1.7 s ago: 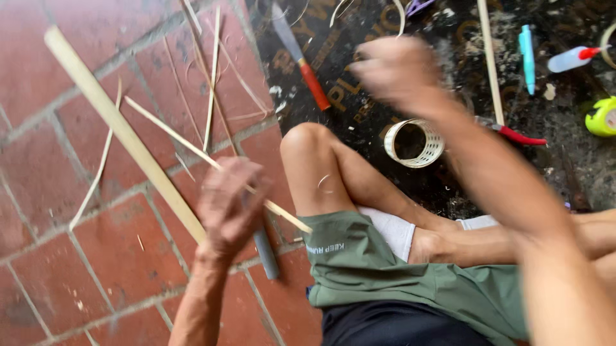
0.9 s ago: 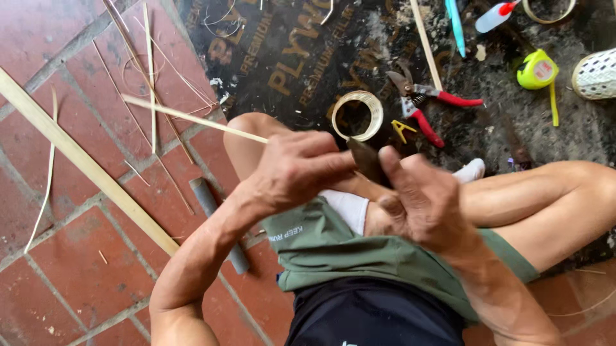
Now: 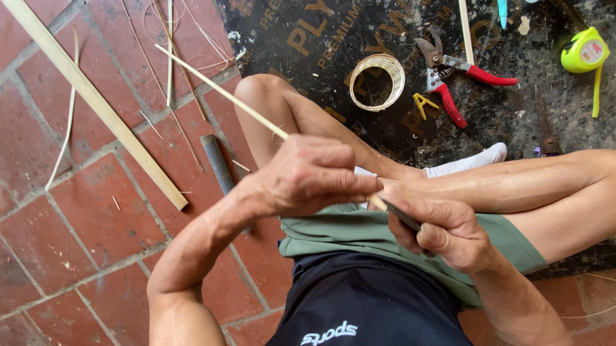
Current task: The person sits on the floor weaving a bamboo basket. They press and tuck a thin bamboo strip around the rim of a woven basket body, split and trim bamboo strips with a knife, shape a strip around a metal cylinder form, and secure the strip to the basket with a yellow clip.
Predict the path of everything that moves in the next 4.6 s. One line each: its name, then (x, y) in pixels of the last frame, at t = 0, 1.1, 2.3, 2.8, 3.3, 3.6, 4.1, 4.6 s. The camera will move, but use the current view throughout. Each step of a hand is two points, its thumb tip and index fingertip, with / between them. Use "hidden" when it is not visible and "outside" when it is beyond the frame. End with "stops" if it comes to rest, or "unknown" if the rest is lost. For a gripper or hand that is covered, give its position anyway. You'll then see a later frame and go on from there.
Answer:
knife with red handle: (409, 223) (411, 236) (417, 227) (408, 219) (397, 217) (390, 216) hidden hidden
thin bamboo strip: (274, 129) (296, 149) (358, 181) (353, 180) (361, 198) (351, 191) (360, 195) (375, 207)
left hand: (364, 203)/(376, 186) (381, 220)/(392, 198) (358, 163)/(362, 144) (337, 155)/(345, 134) (334, 159)/(336, 140) (331, 160)/(329, 141) (320, 152)/(320, 131) (313, 136)/(313, 115)
right hand: (429, 239)/(387, 200) (428, 263)/(414, 227) (427, 250)/(407, 215) (435, 247)/(408, 218) (431, 248)/(403, 227) (406, 227)/(385, 205) (416, 242)/(391, 209) (394, 209)/(370, 173)

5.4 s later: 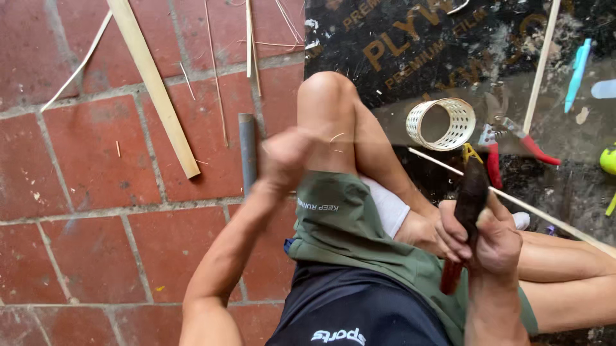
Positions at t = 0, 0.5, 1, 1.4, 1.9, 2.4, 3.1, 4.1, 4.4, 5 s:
knife with red handle: (464, 223) (335, 261) (326, 265) (559, 276) (486, 304) (475, 306) (467, 306) (471, 323) (472, 327) (464, 317)
thin bamboo strip: (424, 146) (404, 106) (380, 8) (382, 162) (394, 198) (388, 203) (393, 202) (393, 200) (396, 202) (381, 186)
split-off bamboo strip: (515, 200) (196, 41) stops
left hand: (308, 141)/(313, 131) (277, 107)/(295, 93) unknown
right hand: (484, 216)/(448, 192) (307, 254)/(281, 245) (304, 254)/(281, 242) (578, 291)/(562, 224) (511, 312)/(479, 260) (498, 311)/(472, 267) (486, 320)/(460, 270) (489, 339)/(452, 292) (488, 342)/(453, 297) (479, 336)/(448, 310)

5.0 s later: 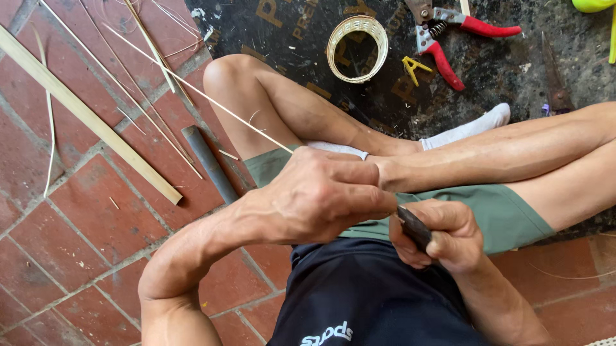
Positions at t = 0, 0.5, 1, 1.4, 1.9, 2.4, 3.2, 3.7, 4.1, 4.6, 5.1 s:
knife with red handle: (418, 231) (455, 259) (447, 237) (398, 213) (348, 186) (253, 143) (203, 152) (271, 162) outside (426, 118) (435, 202)
thin bamboo strip: (258, 132) (351, 189) (401, 209) (406, 202) (409, 140) outside (68, 37) (140, 81) (182, 107) (248, 144) (257, 119)
left hand: (377, 217)/(385, 205) (383, 230)/(367, 202) (375, 209)/(366, 188) (356, 185)/(340, 171) (300, 152)/(300, 149) (184, 130)/(187, 125) (23, 98)/(15, 97) unknown
right hand: (437, 245)/(400, 230) (446, 275)/(408, 245) (439, 251)/(403, 230) (413, 218)/(376, 204) (355, 170)/(324, 165) (215, 117)/(199, 115) (137, 131)/(124, 122) (228, 147)/(228, 153) outside (405, 100)/(399, 101) (459, 217)/(422, 174)

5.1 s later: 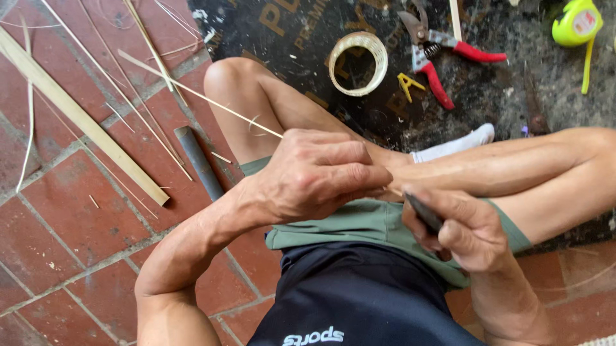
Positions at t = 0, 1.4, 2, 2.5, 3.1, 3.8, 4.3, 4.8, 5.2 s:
knife with red handle: (429, 217) hidden (437, 225) (421, 218) (388, 188) (364, 170) (335, 168) (301, 170) (355, 102)
thin bamboo strip: (265, 129) (348, 191) (376, 196) (416, 170) (428, 95) (410, 53) (376, 37) (224, 16) (319, 47)
left hand: (375, 192)/(386, 177) (363, 213)/(352, 191) (361, 198)/(366, 176) (349, 169)/(358, 147) (321, 129)/(321, 120) (274, 121)/(268, 112) (250, 122)/(242, 116) (190, 85)/(175, 87) (67, 6)/(94, 40)
right hand: (451, 232)/(417, 189) (448, 265)/(411, 215) (465, 247)/(428, 210) (431, 191)/(388, 194) (397, 156)/(355, 125) (344, 128)/(304, 99) (299, 126)/(260, 108) (240, 128)/(228, 125) (314, 90)/(300, 72)

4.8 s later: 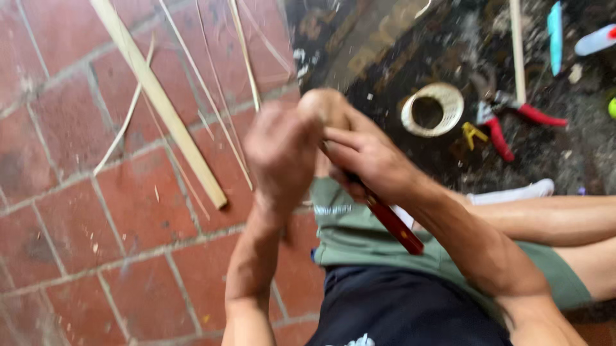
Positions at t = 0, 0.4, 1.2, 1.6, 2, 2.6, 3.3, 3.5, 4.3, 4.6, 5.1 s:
knife with red handle: (371, 200) (425, 148) (561, 144) stops
thin bamboo strip: (351, 62) (423, 97) (583, 173) (526, 190) (557, 167) (532, 133) (535, 139) (534, 144) (518, 148) (572, 191) (559, 178)
small woven bamboo basket body: (432, 109) (432, 109) (432, 109) (432, 109) (432, 109) (436, 134) (435, 144) (431, 147) (436, 152) (485, 198) (495, 220)
left hand: (320, 110)/(312, 110) (208, 38)/(215, 65) (441, 207)/(446, 199) (408, 190)/(409, 187) (413, 130)/(410, 120) (419, 123)/(416, 119) (419, 129)/(421, 122) (418, 133)/(421, 125) (420, 182)/(404, 158) (435, 215)/(441, 188) (449, 223)/(457, 197)
right hand: (329, 153)/(313, 149) (391, 131)/(378, 114) (483, 195)/(477, 187) (520, 191)/(529, 184) (495, 155)/(495, 154) (488, 122)/(486, 117) (501, 133)/(493, 125) (505, 141)/(497, 133) (454, 130)/(453, 128) (527, 177)/(519, 171) (537, 214)/(539, 211)

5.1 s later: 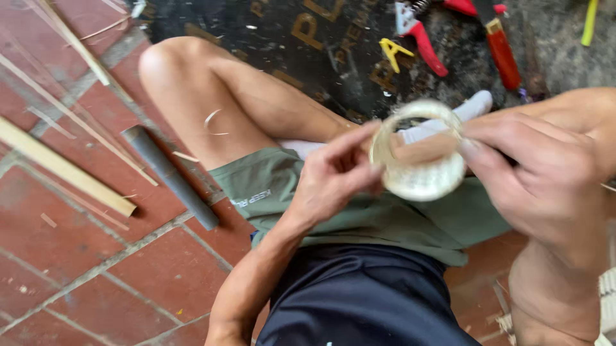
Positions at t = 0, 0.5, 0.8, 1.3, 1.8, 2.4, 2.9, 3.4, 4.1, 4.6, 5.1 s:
thin bamboo strip: (488, 77) (478, 61) (466, 48) (464, 31) (453, 33) (473, 24) (489, 16) (485, 58) (435, 83) (583, 188) outside
small woven bamboo basket body: (420, 151) (370, 103) (376, 113) (375, 114) (376, 115) (375, 113) (375, 105) (374, 91) stops
grey metal pipe: (171, 178) (171, 178) (171, 178) (171, 178) (171, 178) (171, 178) (171, 178) (171, 178) (144, 119) (447, 44) (491, 227)
left hand: (374, 163)/(380, 126) (343, 93)/(348, 83) (354, 101)/(358, 90) (355, 101)/(360, 95) (354, 100)/(355, 98) (358, 96)/(356, 89) (362, 83)/(359, 80) (266, 99)/(260, 87) (174, 141)/(156, 129) (382, 103)/(385, 67) (410, 203)/(420, 179)
right hand: (464, 136)/(466, 131) (398, 78)/(393, 73) (402, 85)/(393, 82) (394, 79)/(386, 79) (376, 91)/(384, 86) (387, 80)/(396, 71) (396, 68)/(406, 60) (463, 69)/(471, 65) (396, 87)/(398, 68) (468, 153)/(474, 135) (566, 120)/(562, 113)

